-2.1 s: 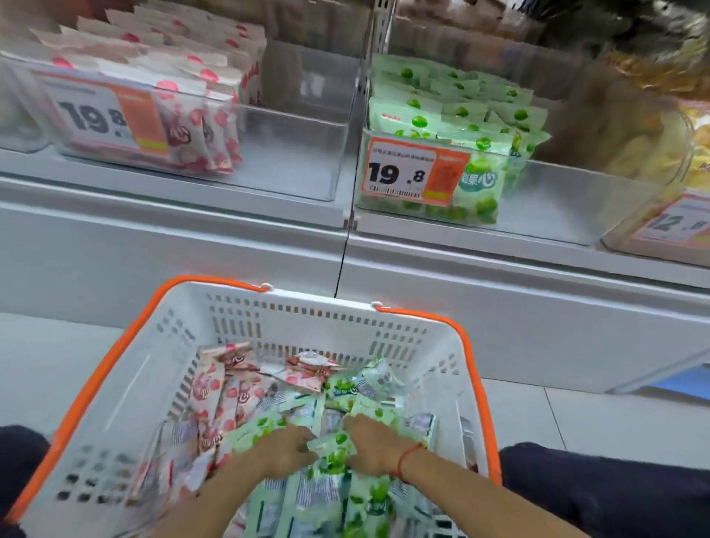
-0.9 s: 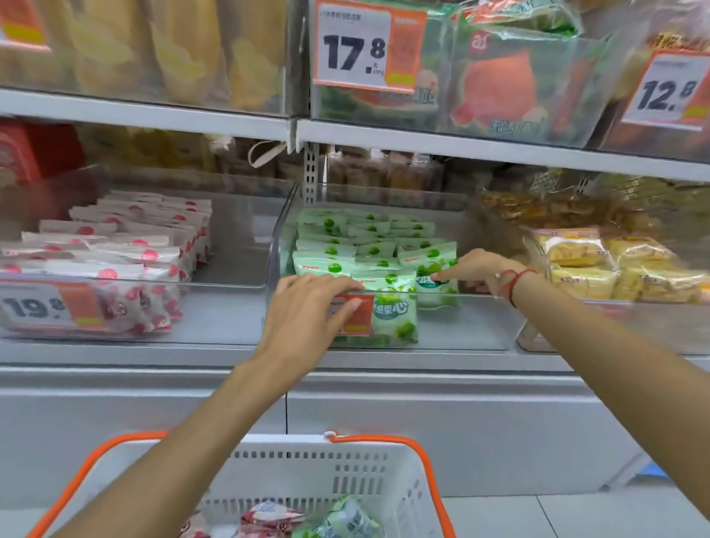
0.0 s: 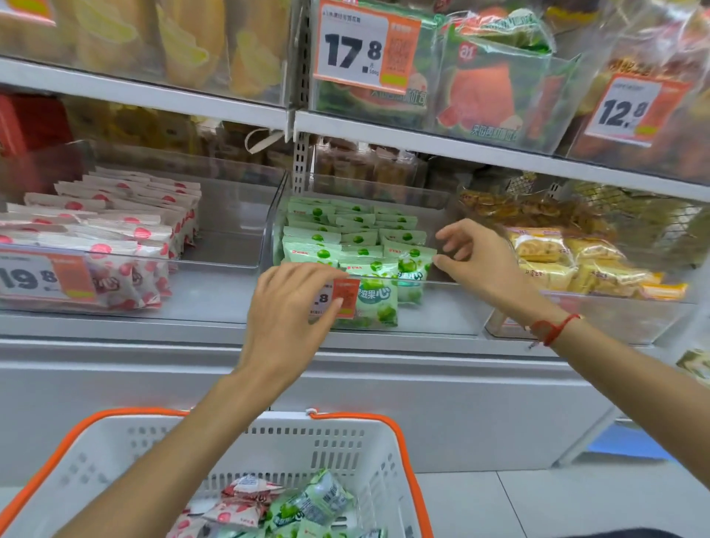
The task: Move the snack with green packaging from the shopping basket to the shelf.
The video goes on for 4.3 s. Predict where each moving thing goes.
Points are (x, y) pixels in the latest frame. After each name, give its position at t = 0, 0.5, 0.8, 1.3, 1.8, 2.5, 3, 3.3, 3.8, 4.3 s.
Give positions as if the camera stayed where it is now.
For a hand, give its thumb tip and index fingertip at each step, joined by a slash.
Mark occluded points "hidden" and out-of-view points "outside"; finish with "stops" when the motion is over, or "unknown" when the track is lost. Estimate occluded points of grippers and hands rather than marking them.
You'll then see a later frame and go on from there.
green snack packet: hidden outside outside (308, 521) (344, 323) (410, 271) (414, 285) (403, 275) stops
left hand: (340, 299)/(343, 276) outside/(267, 529) outside (297, 524)/(289, 490) (347, 306)/(325, 346) (355, 280)/(361, 270) (350, 286)/(359, 267) (332, 324)/(339, 302) outside/(265, 524) outside
right hand: (433, 256)/(436, 238) outside outside (314, 503)/(321, 503) (354, 332)/(359, 322) (405, 276)/(436, 266) (418, 270)/(442, 279) (409, 271)/(424, 263) outside/(302, 531) outside

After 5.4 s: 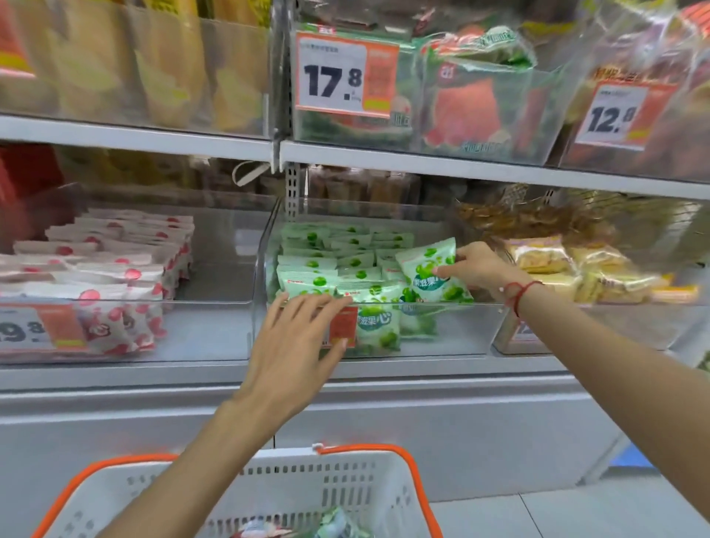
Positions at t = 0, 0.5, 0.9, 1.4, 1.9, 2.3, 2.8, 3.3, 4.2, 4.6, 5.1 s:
green snack packet: (433, 274) (421, 318) (414, 297) stops
green snack packet: hidden hidden hidden outside outside (353, 382) (426, 311) (423, 319) stops
green snack packet: hidden hidden hidden hidden hidden hidden hidden hidden outside outside (340, 385)
left hand: (345, 340)/(347, 299) (351, 346)/(350, 296) (316, 396)/(327, 368) outside outside (336, 391)/(329, 393) (354, 330)/(351, 307) (347, 348)/(351, 307) outside outside/(283, 495) (334, 404)/(330, 396)
right hand: (427, 272)/(442, 276) (417, 310)/(441, 313) (380, 352)/(376, 352) outside outside/(342, 535) (358, 384)/(353, 355) (429, 283)/(423, 280) (435, 295)/(424, 283) outside outside (342, 361)/(329, 372)

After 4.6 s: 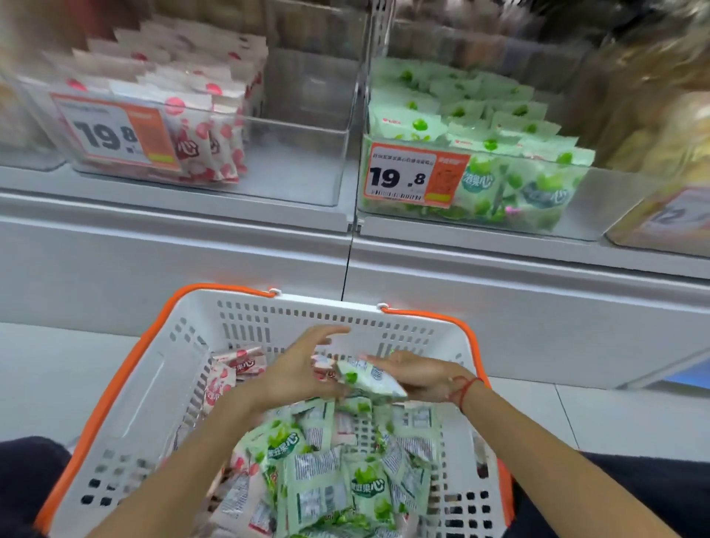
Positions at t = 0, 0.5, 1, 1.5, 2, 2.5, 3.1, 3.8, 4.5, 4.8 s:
green snack packet: (369, 378) (445, 235) (551, 64) (503, 135) (489, 141) (484, 144) (506, 125) (489, 141) (492, 127) (492, 127)
left hand: (351, 394)/(355, 333) (433, 255)/(426, 247) (524, 56)/(522, 51) (494, 119)/(485, 129) (488, 139)/(476, 127) (482, 135)/(473, 125) (496, 120)/(493, 108) (469, 155)/(458, 138) (385, 267)/(396, 265) (339, 402)/(335, 393)
right hand: (355, 366)/(360, 388) (457, 205)/(431, 222) (577, 72)/(575, 40) (508, 137)/(501, 130) (489, 157)/(477, 143) (484, 153)/(478, 140) (508, 115)/(487, 99) (483, 160)/(481, 129) (415, 303)/(405, 305) (364, 413)/(368, 404)

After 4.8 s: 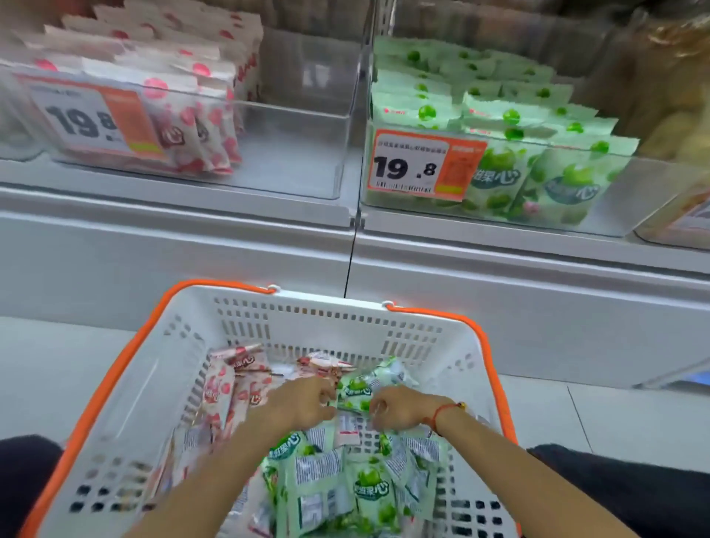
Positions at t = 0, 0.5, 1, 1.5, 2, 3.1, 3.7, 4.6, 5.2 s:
green snack packet: hidden (334, 424) (383, 308) (510, 204) (706, 51) (570, 146) (567, 153) (572, 141) (572, 141)
left hand: (339, 411)/(335, 400) (342, 414)/(323, 427) (361, 256)/(364, 328) (541, 195)/(479, 193) (592, 125)/(575, 115) (563, 150)/(551, 127) (569, 152)/(549, 134) (398, 278)/(392, 286) (296, 398)/(315, 385)
right hand: (366, 422)/(369, 411) (375, 464)/(362, 398) (388, 322)/(403, 315) (513, 195)/(508, 159) outside (576, 157)/(580, 129) (568, 162)/(553, 149) (409, 301)/(401, 305) (360, 418)/(358, 392)

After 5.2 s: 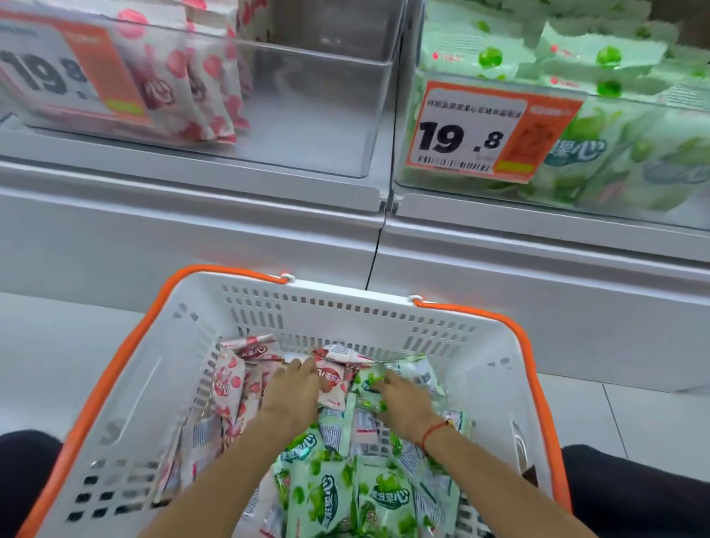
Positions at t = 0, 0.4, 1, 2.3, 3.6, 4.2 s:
green snack packet: (372, 386) (379, 394) (467, 295) outside (641, 32) (639, 43)
left hand: (311, 393)/(332, 378) (334, 357)/(324, 388) (457, 280)/(426, 275) (691, 42)/(658, 23) (656, 49)/(614, 55) (653, 49)/(619, 58)
right hand: (378, 414)/(376, 385) (392, 395)/(379, 384) (473, 263)/(484, 232) outside (648, 21)/(647, 9) (629, 44)/(616, 50)

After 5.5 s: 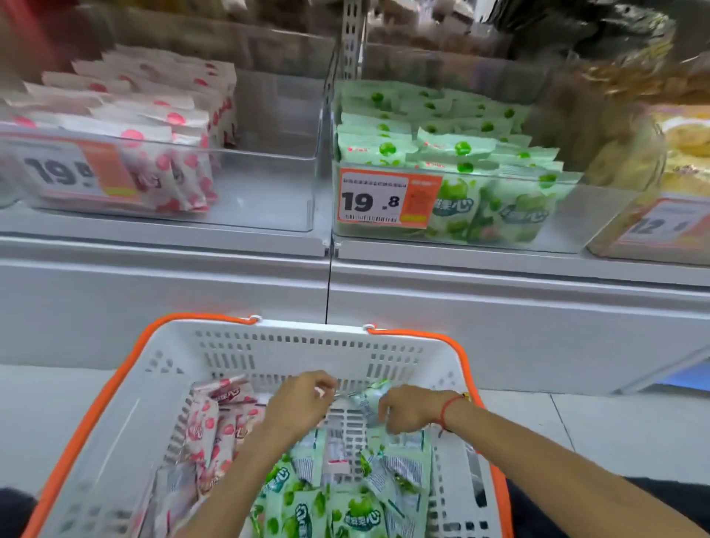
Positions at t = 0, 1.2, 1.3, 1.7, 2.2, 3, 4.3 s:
green snack packet: (372, 399) (369, 418) (381, 393) (427, 302) (585, 99) (518, 148) (518, 116)
left hand: (334, 388)/(342, 385) (358, 418)/(345, 427) (374, 389)/(360, 388) (424, 289)/(416, 296) (499, 130)/(496, 97) (485, 142)/(480, 135) (356, 338)/(365, 337)
right hand: (392, 422)/(389, 415) (373, 448)/(386, 424) (386, 397)/(398, 396) (435, 303)/(429, 282) (590, 93)/(612, 67) (508, 125)/(497, 117) (410, 369)/(402, 362)

